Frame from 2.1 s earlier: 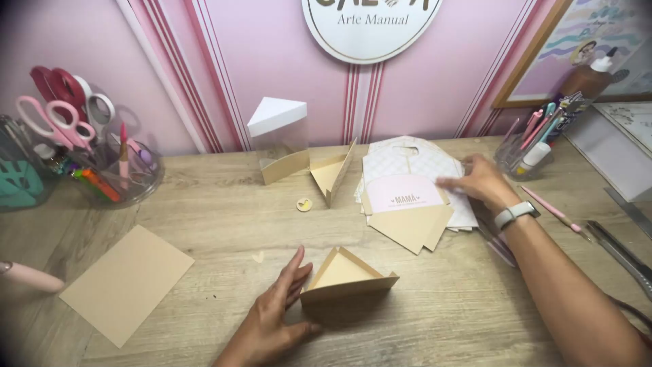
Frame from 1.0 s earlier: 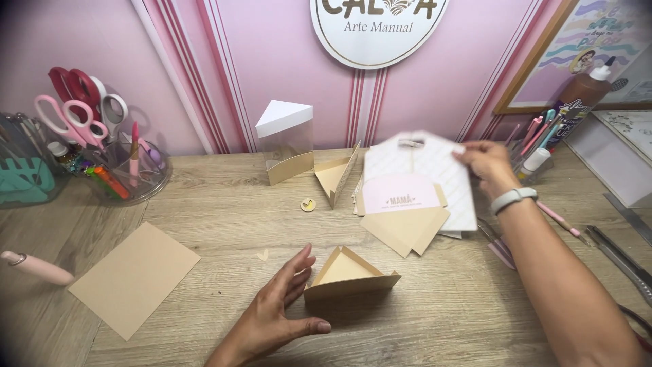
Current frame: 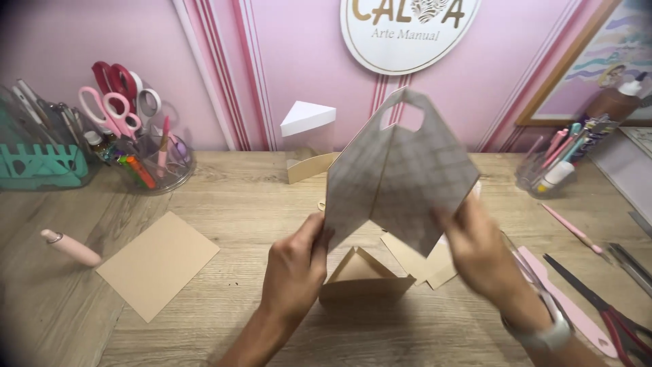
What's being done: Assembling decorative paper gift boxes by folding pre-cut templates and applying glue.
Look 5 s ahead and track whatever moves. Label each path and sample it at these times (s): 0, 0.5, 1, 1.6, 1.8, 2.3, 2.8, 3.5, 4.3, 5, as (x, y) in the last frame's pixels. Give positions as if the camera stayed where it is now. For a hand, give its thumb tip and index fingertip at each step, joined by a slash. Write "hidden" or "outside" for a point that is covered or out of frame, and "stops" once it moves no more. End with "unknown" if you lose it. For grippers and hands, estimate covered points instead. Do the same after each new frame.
triangular kraft paper box base: (364, 279) (364, 279) (364, 279) (359, 296) (358, 295) (358, 294) (352, 298) (346, 295) stops
patterned folded panel with handle cutout: (397, 173) (385, 206) (373, 228) (379, 246) (383, 253) stops
left hand: (328, 231)/(330, 225) (330, 266)/(339, 244) (331, 276)/(335, 280) (341, 318)/(325, 262) (340, 317)/(336, 265) (333, 313)/(321, 257) (334, 319)/(272, 265) (364, 343)/(314, 246) (376, 346)/(308, 245) (377, 348)/(317, 248)
right hand: (436, 206)/(436, 176) (414, 260)/(425, 274) (410, 272)/(413, 280) (416, 289)/(425, 307) (420, 297)/(434, 314) (422, 260)/(384, 197) (418, 265)/(376, 210) (386, 283)/(388, 280) (372, 323)/(394, 224) (368, 321)/(381, 234)

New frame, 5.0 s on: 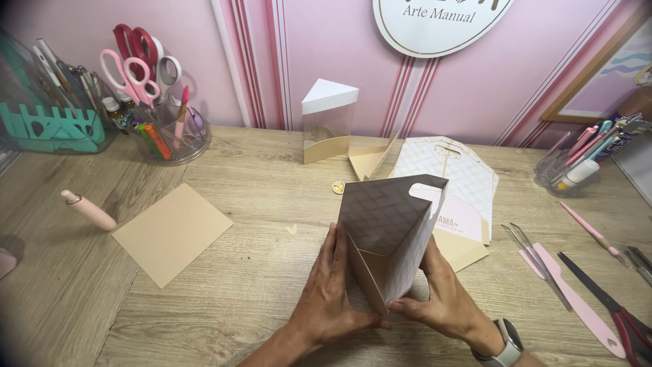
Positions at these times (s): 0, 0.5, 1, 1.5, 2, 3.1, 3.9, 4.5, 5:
triangular kraft paper box base: (368, 270) (365, 274) (359, 276) (363, 275) (364, 275) (387, 278) (389, 276) (420, 294) (420, 294)
patterned folded panel with handle cutout: (399, 234) (399, 234) (401, 234) (401, 236) (400, 236) (402, 225) (487, 207) (558, 235) (302, 214)
left hand: (390, 329)/(336, 227) (391, 329)/(339, 224) (387, 329)/(333, 223) (389, 329)/(335, 225) (388, 332)/(335, 228) (392, 326)/(353, 222) (384, 330)/(357, 231) (517, 316)/(493, 246) (326, 285)/(308, 254)
right hand: (387, 301)/(403, 217) (388, 302)/(401, 224) (381, 307)/(388, 229) (373, 292)/(387, 209) (374, 285)/(396, 197) (393, 302)/(448, 189) (511, 232)/(537, 170) (537, 313)/outside (591, 173)/(612, 171)

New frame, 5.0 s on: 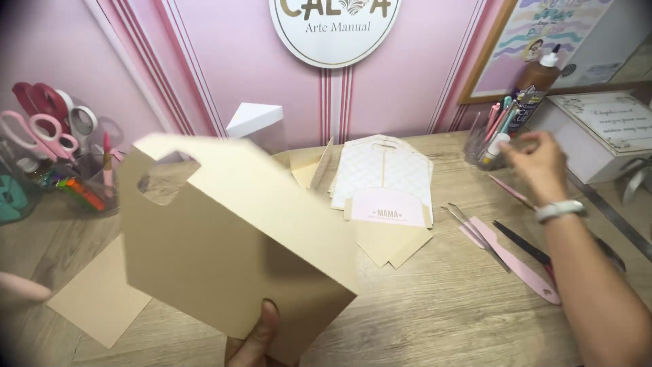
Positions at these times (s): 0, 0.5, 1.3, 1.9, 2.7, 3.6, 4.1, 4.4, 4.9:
patterned folded panel with handle cutout: (234, 240) (245, 241) (256, 235) (257, 235) (264, 238) (260, 241) (262, 244) (260, 246) (256, 253)
small white glue bottle with yellow tip: (496, 148) (497, 148) (360, 344) (368, 329) (357, 344) (392, 302) (368, 337) (370, 333) (411, 287)
left hand: (266, 304)/(252, 276) (260, 281)/(287, 271) (287, 284)/(302, 267) (291, 283)/(309, 270) (290, 291)/(289, 263) (288, 298)/(282, 275) (286, 301)/(274, 275) (287, 304)/(278, 279) (261, 311)/(269, 283)
right hand: (499, 145)/(517, 140) (502, 153)/(517, 146) (357, 353)/(358, 331) (352, 320)/(369, 315) (351, 357)/(354, 330) (394, 307)/(390, 288) (368, 353)/(366, 320) (364, 347)/(368, 314) (408, 287)/(404, 276)

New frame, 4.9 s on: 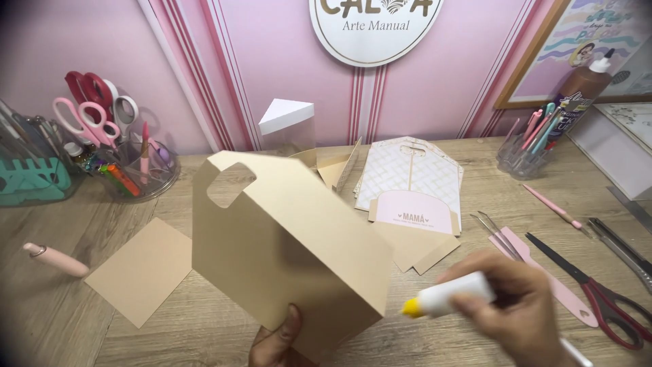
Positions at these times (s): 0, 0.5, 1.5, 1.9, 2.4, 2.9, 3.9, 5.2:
patterned folded panel with handle cutout: (287, 248) (285, 250) (288, 255) (286, 255) (288, 257) (290, 254) (259, 244) (454, 205)
small white glue bottle with yellow tip: (448, 296) (417, 298) (420, 293) (413, 276) (415, 262) (416, 252) (535, 150) (528, 161)
left hand: (291, 305)/(298, 279) (289, 309)/(296, 278) (287, 314)/(299, 289) (287, 310)/(299, 283) (290, 315)/(285, 297) (289, 313)/(294, 291) (287, 310)/(284, 308) (416, 311)/(401, 260)
right hand: (446, 295)/(441, 284) (416, 303)/(411, 295) (419, 294)/(418, 291) (412, 277)/(413, 277) (414, 262)/(414, 266) (414, 252)/(415, 254) (532, 145)/(541, 145) (432, 261)/(397, 150)

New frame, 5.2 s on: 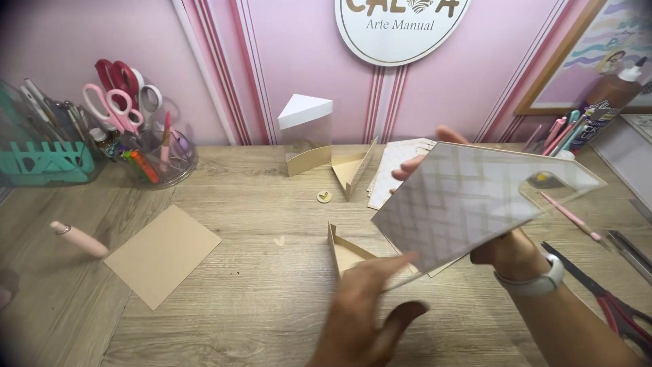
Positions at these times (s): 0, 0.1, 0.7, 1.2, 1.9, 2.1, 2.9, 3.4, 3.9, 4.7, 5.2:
triangular kraft paper box base: (348, 254) (348, 254) (348, 264) (350, 268) (354, 269) (356, 268) (349, 273) (341, 289) (345, 290) (346, 290) (349, 286)
patterned folded panel with handle cutout: (469, 204) (455, 209) (408, 225) (415, 231) (444, 259) (447, 260) (425, 290) (403, 244) (398, 241) (362, 255) (361, 253)
left hand: (424, 307)/(411, 256) (362, 294)/(343, 253) (337, 294)/(351, 259) (337, 311)/(350, 256) (339, 306)/(349, 250) (342, 307)/(351, 251) (334, 314)/(351, 254) (336, 318)/(357, 256) (336, 302)/(359, 261) (317, 282)/(337, 246) (337, 275)/(336, 243)
right hand: (443, 256)/(413, 147) (455, 241)/(410, 148) (406, 244)/(379, 164) (421, 248)/(387, 168) (428, 292)/(442, 203) (436, 292)/(449, 205) (413, 306)/(406, 205) (400, 286)/(395, 181) (393, 289)/(387, 179) (400, 276)/(409, 167) (378, 281)/(408, 183)

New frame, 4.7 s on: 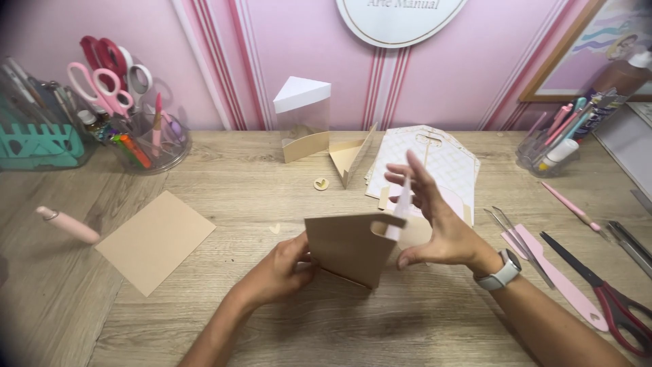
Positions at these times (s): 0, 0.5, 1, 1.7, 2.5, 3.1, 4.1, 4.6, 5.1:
triangular kraft paper box base: (341, 277) (344, 274) (345, 275) (340, 276) (334, 278) (331, 269) (338, 260) stops
patterned folded panel with handle cutout: (359, 243) (357, 240) (356, 238) (357, 246) (356, 246) (372, 251) (389, 311) (386, 309) (385, 308)
left hand: (313, 269)/(334, 233) (333, 263)/(332, 231) (334, 260)/(332, 223) (336, 281)/(325, 217) (324, 286)/(315, 224) (314, 264)/(326, 236) (324, 301)/(326, 227) (299, 289)/(332, 239) (300, 283)/(331, 239)
right hand: (397, 265)/(409, 153) (374, 269)/(408, 169) (375, 276)/(386, 185) (376, 262)/(384, 193) (401, 269)/(406, 181) (439, 245)/(424, 207) (370, 300)/(346, 283) (335, 291)/(316, 252) (332, 303)/(313, 258)

